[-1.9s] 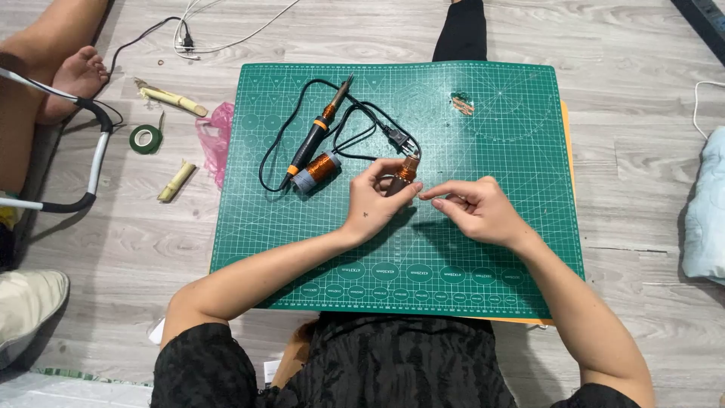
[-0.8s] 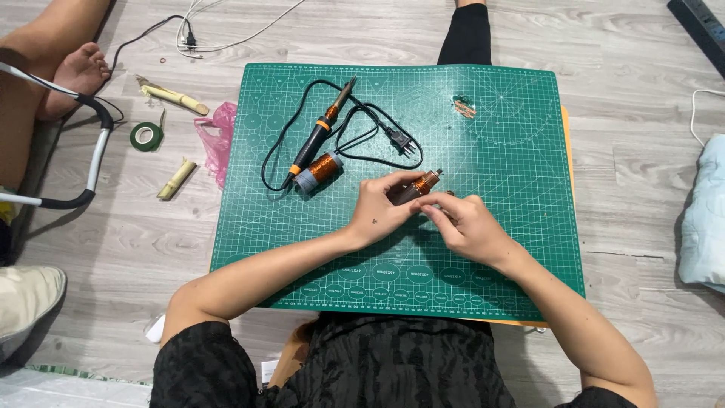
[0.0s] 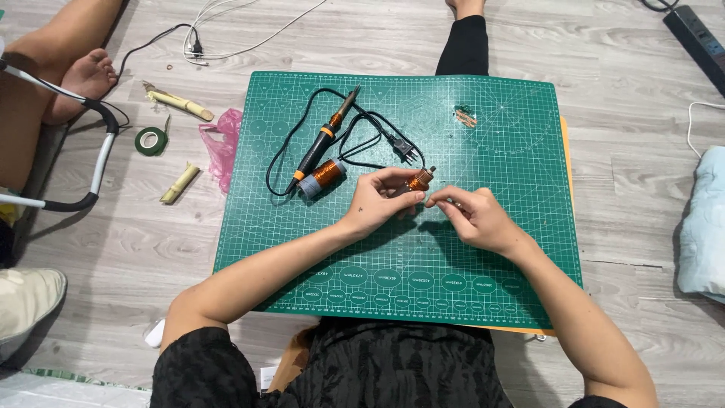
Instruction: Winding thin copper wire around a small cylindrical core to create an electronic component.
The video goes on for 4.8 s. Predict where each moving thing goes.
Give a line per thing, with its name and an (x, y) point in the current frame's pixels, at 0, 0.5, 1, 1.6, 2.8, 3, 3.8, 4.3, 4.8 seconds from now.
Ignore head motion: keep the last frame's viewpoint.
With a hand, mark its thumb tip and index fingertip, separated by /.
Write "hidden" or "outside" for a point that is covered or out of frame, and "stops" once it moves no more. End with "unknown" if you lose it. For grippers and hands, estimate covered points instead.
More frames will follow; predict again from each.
dark cylindrical core wound with copper wire: (416, 185) (421, 202) (426, 224) (425, 199) (416, 187) (419, 194) (429, 218) stops
left hand: (423, 194)/(421, 169) (427, 214)/(426, 192) (428, 243)/(433, 184) (431, 210)/(423, 189) (425, 199)/(416, 175) (426, 208)/(422, 183) (435, 228)/(436, 210) (434, 227)/(435, 209) (434, 234)/(438, 197)
right hand: (440, 200)/(426, 203) (442, 202)/(434, 205) (442, 189)/(447, 192) (437, 202)/(443, 205) (448, 191)/(433, 192) (448, 196)/(437, 196) (444, 198)/(438, 199) (443, 194)/(436, 193) (442, 192)/(443, 196)

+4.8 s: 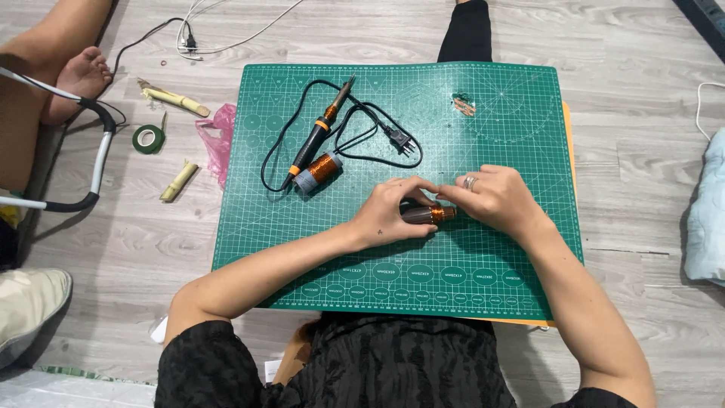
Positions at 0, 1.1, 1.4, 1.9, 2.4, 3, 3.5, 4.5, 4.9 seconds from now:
dark cylindrical core wound with copper wire: (427, 214) (423, 211) (421, 204) (420, 202) (418, 199) (416, 195) stops
left hand: (433, 228)/(438, 190) (431, 222)/(429, 202) (431, 213)/(427, 196) (427, 208)/(424, 191) (426, 208)/(424, 189) (426, 204)/(419, 186) stops
right hand: (441, 185)/(442, 189) (433, 195)/(448, 207) (436, 189)/(441, 194) (440, 187)/(438, 189) (434, 190)/(433, 188) (436, 187)/(436, 189) (436, 192)/(433, 192) (443, 188)/(437, 185) (441, 189)/(438, 186)

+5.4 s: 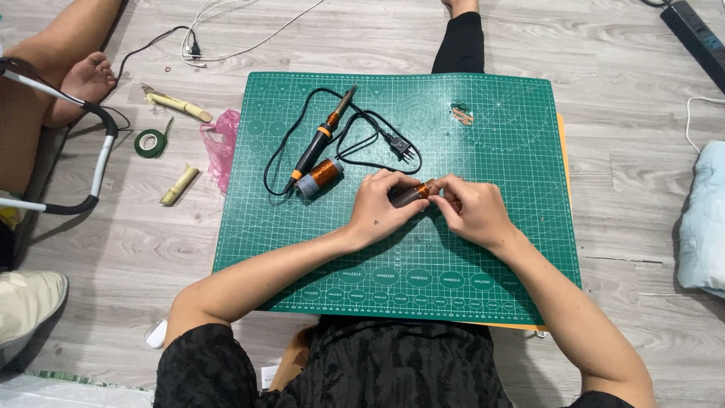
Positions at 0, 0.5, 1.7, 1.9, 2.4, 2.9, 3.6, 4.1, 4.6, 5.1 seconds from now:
dark cylindrical core wound with copper wire: (415, 194) (415, 195) (412, 182) (412, 182) (420, 187) (411, 178) (412, 178) (407, 179) (401, 184) (400, 183)
left hand: (425, 205)/(417, 187) (424, 206)/(417, 188) (420, 191)/(411, 173) (420, 190)/(411, 172) (411, 185)/(417, 164) (413, 180)/(423, 171) (413, 182)/(425, 179) (411, 181)/(420, 176) (420, 195)/(417, 175) (421, 193)/(415, 171)
right hand: (438, 196)/(434, 193) (439, 196)/(436, 192) (431, 196)/(433, 197) (433, 195)/(433, 195) (432, 197)/(432, 196) (425, 205)/(424, 190) (423, 206)/(427, 189) (426, 201)/(428, 184) (426, 199)/(428, 186) (432, 192)/(432, 181)

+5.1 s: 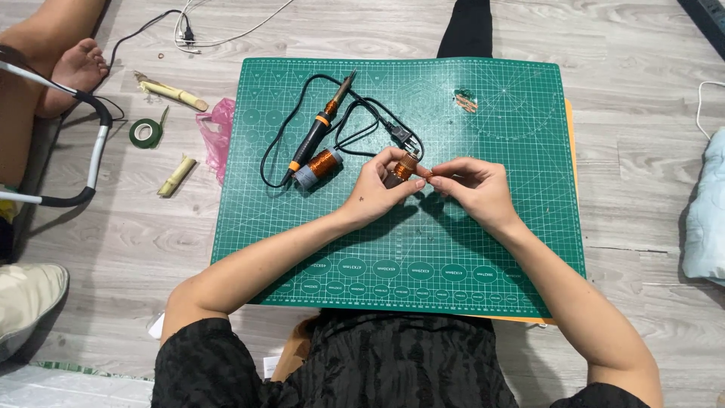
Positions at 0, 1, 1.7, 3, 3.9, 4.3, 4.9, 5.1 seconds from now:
dark cylindrical core wound with copper wire: (401, 172) (401, 170) (396, 165) (398, 166) (391, 162) (390, 161) (393, 163) (396, 163)
small loop of thin copper wire: (428, 175) hidden hidden (449, 168) (486, 145) (500, 140) hidden hidden
left hand: (423, 183)/(417, 160) (429, 187)/(415, 159) (411, 169)/(406, 158) (413, 171)/(409, 159) (406, 165)/(402, 154) (404, 165)/(399, 153) (408, 166)/(401, 154) (410, 167)/(403, 156)
right hand: (435, 182)/(435, 170) (429, 187)/(426, 175) (434, 184)/(421, 178) (454, 166)/(452, 160) (486, 142)/(490, 138) (502, 137)/(508, 132) (486, 152)/(492, 131) (477, 163)/(457, 160)

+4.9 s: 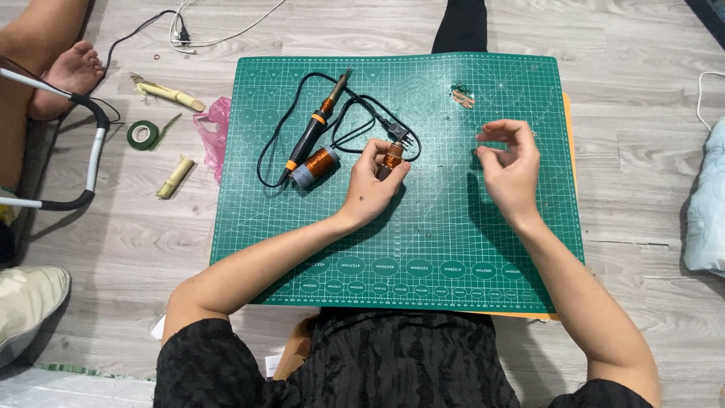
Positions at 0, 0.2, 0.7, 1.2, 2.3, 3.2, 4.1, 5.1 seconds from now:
dark cylindrical core wound with copper wire: (390, 161) (392, 161) (393, 164) (397, 165) (402, 168) (425, 217) (420, 202) (429, 216)
left hand: (404, 164)/(397, 152) (407, 165)/(399, 154) (407, 166)/(401, 155) (414, 168)/(406, 158) (419, 174)/(410, 158) (426, 230)/(439, 204) (430, 217)/(432, 187) (428, 231)/(436, 194)
right hand: (483, 149)/(488, 127) (473, 160)/(454, 157) (425, 178)/(418, 178) (446, 173)/(431, 167) (437, 196)/(418, 195) (439, 186)/(439, 185) (444, 184)/(441, 184) (441, 193)/(438, 193)

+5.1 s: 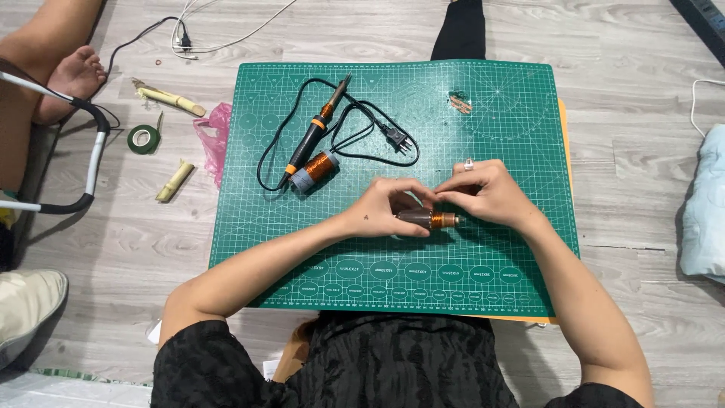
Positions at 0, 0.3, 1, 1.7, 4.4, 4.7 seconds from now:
dark cylindrical core wound with copper wire: (428, 219) (427, 218) (419, 186) (420, 192) (424, 185) (423, 181)
left hand: (427, 234)/(436, 197) (426, 235)/(435, 181) (424, 197)/(424, 175) (420, 205)/(424, 186) (431, 198)/(429, 175) (425, 196)/(426, 173)
right hand: (440, 196)/(437, 196) (437, 188)/(441, 192) (439, 182)/(445, 184) (414, 384)/outside unknown

